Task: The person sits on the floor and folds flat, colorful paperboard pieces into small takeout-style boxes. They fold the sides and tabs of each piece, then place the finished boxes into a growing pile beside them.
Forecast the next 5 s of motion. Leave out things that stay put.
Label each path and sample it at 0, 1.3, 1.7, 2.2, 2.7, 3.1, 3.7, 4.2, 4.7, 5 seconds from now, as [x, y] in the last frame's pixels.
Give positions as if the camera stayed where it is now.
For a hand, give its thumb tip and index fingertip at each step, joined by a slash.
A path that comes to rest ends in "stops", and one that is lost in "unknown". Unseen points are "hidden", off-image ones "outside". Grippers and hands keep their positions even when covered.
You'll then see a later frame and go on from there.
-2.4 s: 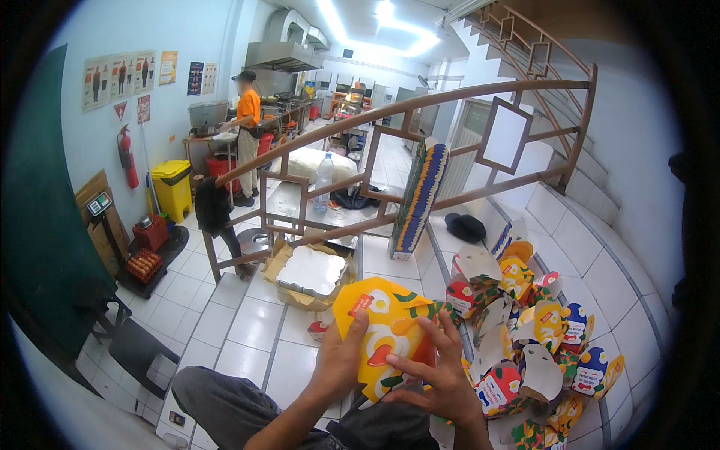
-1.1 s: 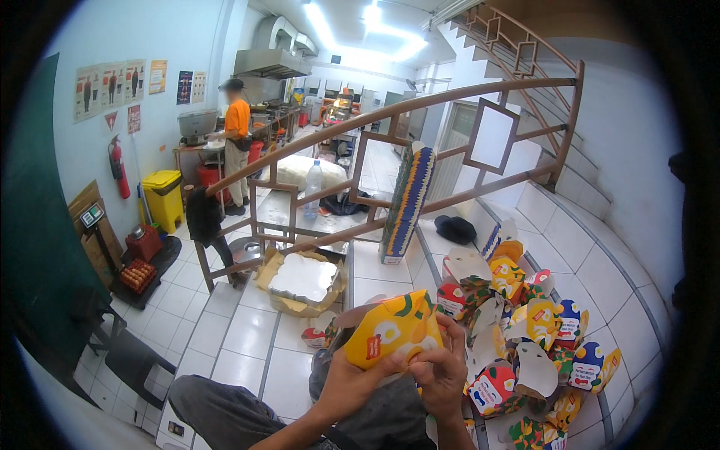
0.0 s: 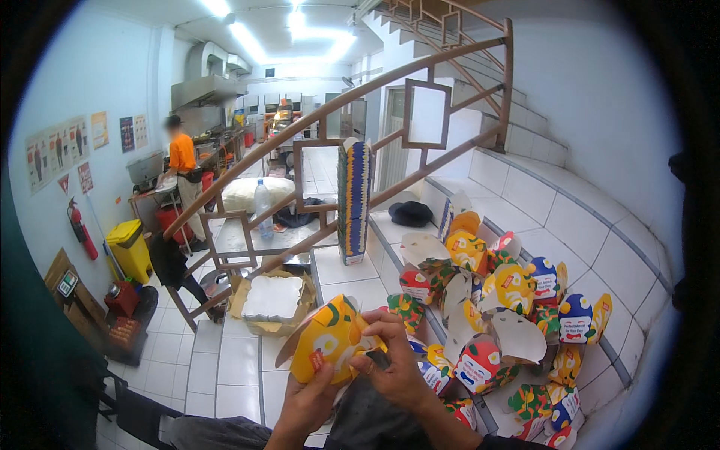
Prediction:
colorful paperboard takeout box: [328, 340] [339, 343] [348, 343] [374, 334] [345, 348] [337, 375] [328, 275] [229, 304] [253, 324] [254, 321]
left hand: [327, 358]/[326, 333] [340, 358]/[334, 339] [355, 364]/[345, 341] [296, 354]/[272, 318] [288, 370]/[305, 321] [251, 369]/[304, 320] [237, 345]/[268, 296] [216, 326]/[212, 311] [228, 334]/[239, 325] [228, 331]/[239, 322]
right hand: [349, 364]/[367, 331] [369, 369]/[383, 359] [364, 382]/[386, 327] [384, 380]/[428, 298] [356, 409]/[390, 323] [351, 415]/[386, 336] [343, 335]/[381, 266] [382, 196]/[390, 185] [449, 229]/[460, 219] [454, 223]/[463, 217]

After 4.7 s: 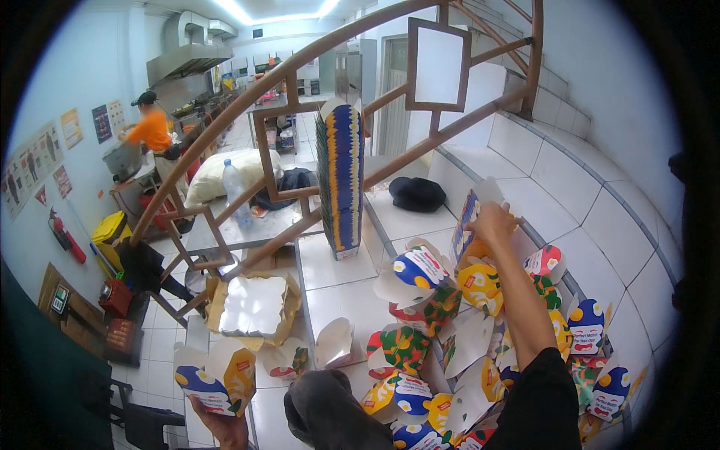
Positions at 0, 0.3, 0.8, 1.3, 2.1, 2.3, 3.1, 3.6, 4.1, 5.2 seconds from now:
colorful paperboard takeout box: [216, 377] [218, 372] [220, 367] outside outside outside outside outside outside outside
short stack of nested colorful boxes: [477, 225] [484, 226] [457, 161] [192, 328] outside outside outside outside outside outside
left hand: [188, 398]/[202, 376] [188, 393]/[202, 371] [190, 384]/[206, 360] outside/[157, 447] outside outside outside outside outside outside
right hand: [471, 228]/[485, 214] [478, 222]/[490, 213] [471, 167]/[487, 153] [211, 379]/[211, 368] outside outside outside outside outside outside

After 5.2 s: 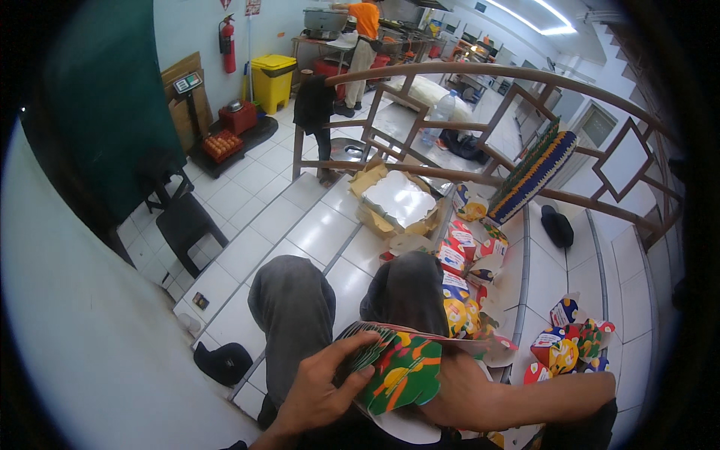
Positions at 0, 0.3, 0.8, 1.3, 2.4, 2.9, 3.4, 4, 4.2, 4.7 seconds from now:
short stack of nested colorful boxes: [369, 358] [370, 357] [372, 358] [376, 364] [390, 346] [417, 367] [414, 404] [405, 408] stops
left hand: [374, 370]/[371, 335] [374, 373]/[373, 338] [377, 376]/[374, 340] [376, 376]/[389, 336] [377, 382]/[371, 318] [388, 432]/[391, 338] [357, 430]/[357, 363] [358, 428]/[371, 369] [361, 432]/[375, 378] [367, 433]/[381, 378]
right hand: [410, 395]/[404, 374] [401, 396]/[395, 383] [396, 402]/[391, 391] [389, 404]/[388, 384] [401, 393]/[406, 354] [436, 393]/[426, 358] outside/[419, 443] [405, 443]/[398, 418] [404, 447]/[397, 421] [399, 446]/[391, 420]

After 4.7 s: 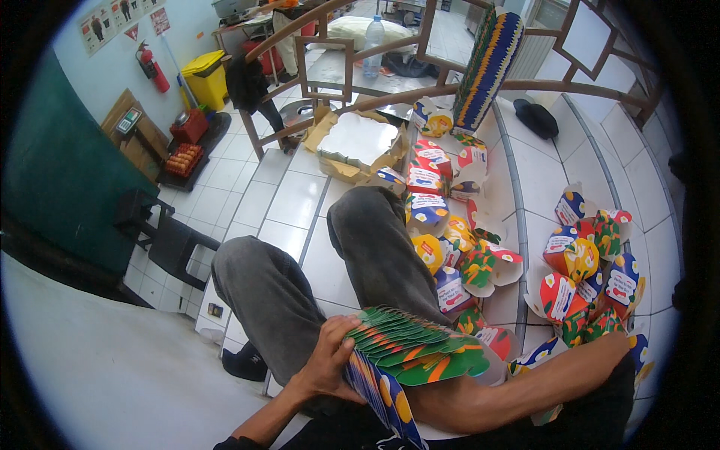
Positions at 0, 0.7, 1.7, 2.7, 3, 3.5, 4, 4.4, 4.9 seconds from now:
short stack of nested colorful boxes: [403, 366] [399, 360] [378, 356] [380, 350] [380, 350] [378, 354] [385, 349] [385, 348] [375, 357]
left hand: [374, 397]/[354, 340] [375, 397]/[356, 338] [358, 385]/[337, 315] [358, 386]/[333, 322] [367, 387]/[334, 314] [366, 392]/[336, 323] [372, 393]/[342, 324] [372, 388]/[344, 323] [330, 353]/[306, 318]
right hand: [402, 409]/[387, 382] [399, 392]/[387, 359] [397, 398]/[378, 366] [392, 391]/[388, 376] [414, 391]/[408, 370] [389, 362]/[381, 328] [386, 378]/[371, 352] [382, 375]/[365, 348] outside/[433, 425]

